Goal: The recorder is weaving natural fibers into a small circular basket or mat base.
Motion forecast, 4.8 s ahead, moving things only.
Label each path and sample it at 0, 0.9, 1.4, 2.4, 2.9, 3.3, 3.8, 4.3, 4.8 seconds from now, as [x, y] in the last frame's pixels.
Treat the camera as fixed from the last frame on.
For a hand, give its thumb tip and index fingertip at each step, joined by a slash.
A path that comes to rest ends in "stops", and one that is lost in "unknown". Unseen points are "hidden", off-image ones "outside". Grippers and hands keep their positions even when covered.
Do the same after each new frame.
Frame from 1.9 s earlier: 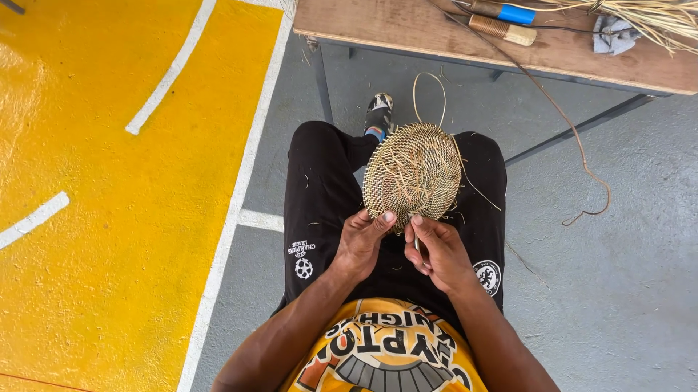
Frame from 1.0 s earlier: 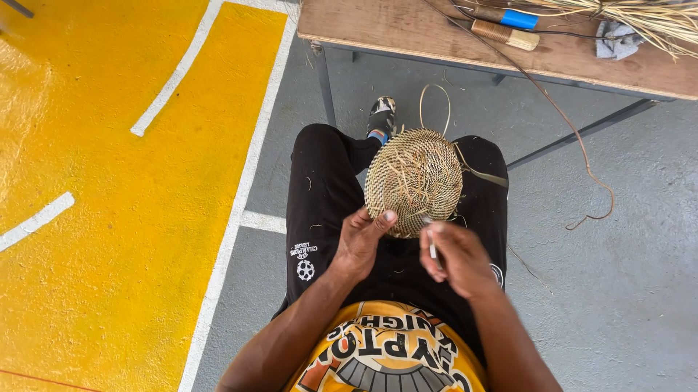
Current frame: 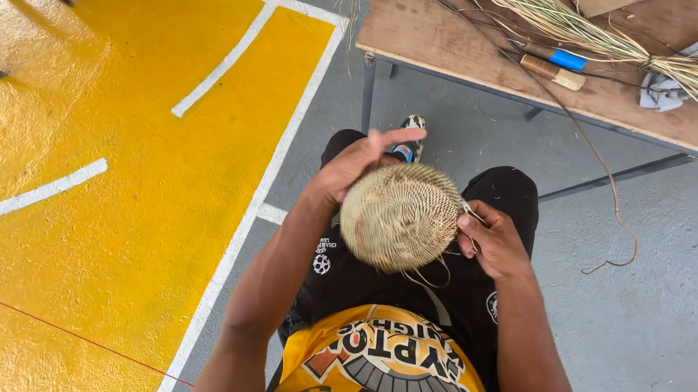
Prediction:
round woven fiber basket base: [400, 217] [414, 203] [407, 215] [405, 233] stops
small metal nippers: [472, 215] [430, 216] [447, 243] [440, 233] [438, 241] [437, 244] [440, 248] [441, 239] [438, 242]
left hand: [389, 156]/[425, 155] [407, 244]/[407, 210] [381, 197]/[387, 174] [416, 202]/[428, 193] [418, 205]/[431, 196] [423, 208]/[433, 199] [425, 219]/[433, 200] [425, 204]/[433, 193] [424, 207]/[433, 194]
right hand: [459, 216]/[455, 218] [419, 219]/[414, 221] [440, 247]/[430, 248] [428, 236]/[427, 245] [432, 237]/[427, 249] [437, 234]/[428, 249] [437, 236]/[431, 253] stops

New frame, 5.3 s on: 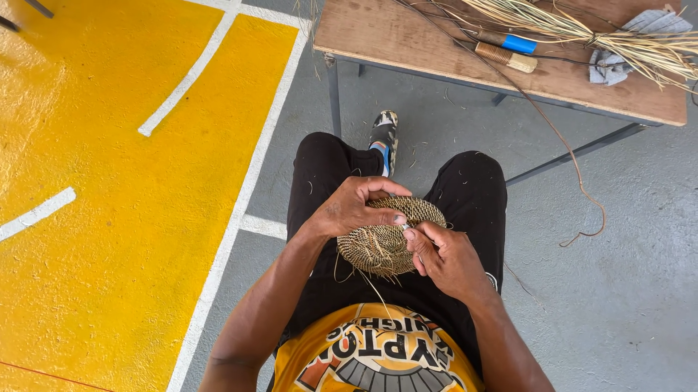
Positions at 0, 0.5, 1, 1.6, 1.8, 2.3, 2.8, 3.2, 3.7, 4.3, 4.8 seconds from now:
small metal nippers: [414, 237] [421, 247] [419, 242] [417, 250] [415, 252] [416, 251] [417, 248] [414, 246] [414, 251] [413, 247] [412, 246]
left hand: [401, 219]/[408, 197] [391, 214]/[395, 188] [396, 213]/[402, 187] [396, 212]/[402, 187] [396, 213]/[401, 188] [405, 223]/[405, 193] [409, 223]/[394, 190] stops
right hand: [409, 236]/[411, 251] [413, 254]/[410, 258] [410, 248]/[412, 256] [413, 245]/[411, 258] [413, 244]/[407, 255] [411, 242]/[411, 260] [407, 250]/[407, 259] [403, 251]/[402, 256] [406, 247]/[407, 260] stops

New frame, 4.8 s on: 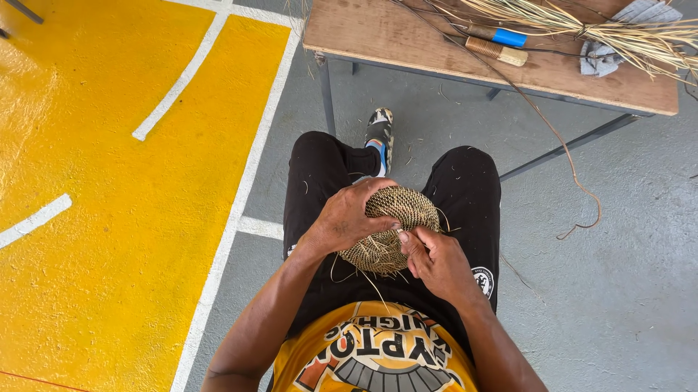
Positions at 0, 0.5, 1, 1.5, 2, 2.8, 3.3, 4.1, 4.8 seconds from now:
round woven fiber basket base: [390, 230] [398, 216] [396, 220] [407, 190] [398, 219] [407, 188] [411, 189] [415, 192] [418, 191]
small metal nippers: [408, 240] [462, 210] [453, 213] [424, 232] [415, 239] [403, 248] [415, 248] [427, 250] [424, 253]
left hand: [399, 226]/[393, 187] [382, 189]/[379, 173] [413, 205]/[398, 172] [397, 208]/[391, 176] [393, 218]/[394, 210] [389, 209]/[396, 209] [392, 213]/[398, 217] [396, 213]/[405, 222] [402, 220]/[412, 234]
right hand: [404, 238]/[406, 254] [444, 217]/[449, 203] [434, 221]/[442, 201] [419, 239]/[410, 238] [407, 246]/[402, 243] [408, 237]/[398, 243] [417, 235]/[410, 247] [426, 231]/[420, 251] [424, 237]/[413, 248]

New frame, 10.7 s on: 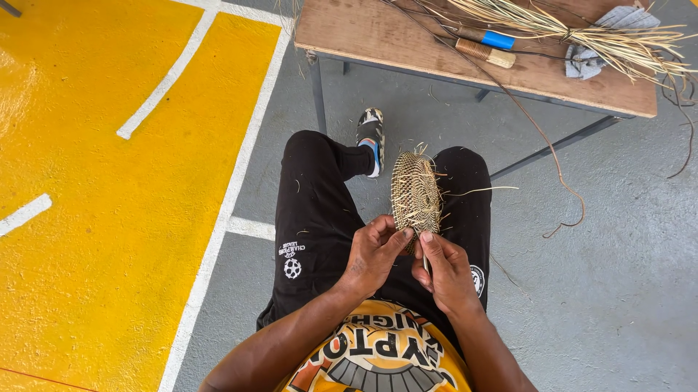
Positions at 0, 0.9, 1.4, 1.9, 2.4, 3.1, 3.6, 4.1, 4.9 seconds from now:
round woven fiber basket base: [416, 194] [420, 194] [420, 194] [420, 197] [419, 197] [424, 194] [414, 171] stops
small metal nippers: [424, 257] [422, 258] [425, 259] [419, 259] [428, 260] [426, 256] [420, 237] stops
left hand: [407, 230]/[410, 232] [408, 230]/[414, 232] [411, 233]/[417, 231] [408, 228]/[415, 233] [408, 229]/[416, 229] [409, 233]/[419, 229] [407, 220]/[414, 213] [410, 210]/[417, 201] [410, 211]/[417, 207]
right hand: [429, 235]/[419, 257] [428, 241]/[415, 256] [431, 239]/[420, 259] [424, 245]/[411, 256] [431, 242]/[419, 260] [429, 240]/[418, 257] [425, 221]/[412, 237] [431, 214]/[416, 225] [428, 215]/[412, 227]

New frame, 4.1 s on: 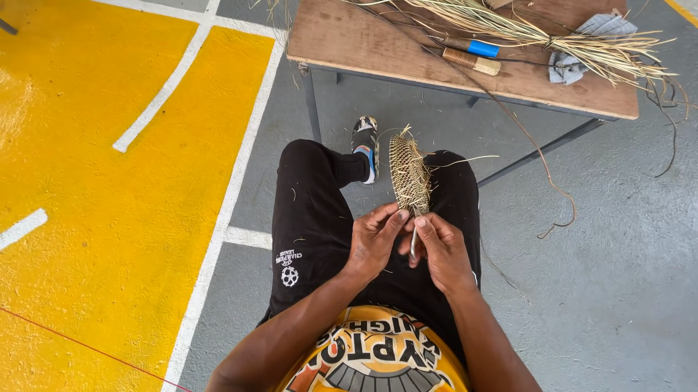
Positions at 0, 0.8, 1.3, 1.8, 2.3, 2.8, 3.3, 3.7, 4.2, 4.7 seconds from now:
round woven fiber basket base: [409, 174] [410, 179] [408, 181] [411, 180] [414, 179] [412, 178] [412, 195] [399, 197] [394, 187] [368, 226]
small metal nippers: [414, 235] [413, 238] [412, 242] [407, 237] [411, 238] [415, 238] [428, 236] [404, 242] [442, 233] [427, 214]
left hand: [403, 217]/[409, 207] [403, 218]/[409, 213] [398, 213]/[403, 208] [397, 213]/[402, 210] [399, 214]/[405, 211] [399, 215]/[403, 213] [374, 198]/[382, 199] [387, 204]/[387, 197] [371, 171]/[363, 149] [392, 209]/[393, 186]
right hand: [423, 220]/[409, 231] [420, 221]/[405, 233] [419, 226]/[407, 238] [412, 225]/[401, 234] [415, 223]/[403, 234] [415, 221]/[405, 236] [430, 221]/[420, 234] [402, 233]/[396, 245] [438, 234]/[430, 241] [411, 217]/[410, 210]

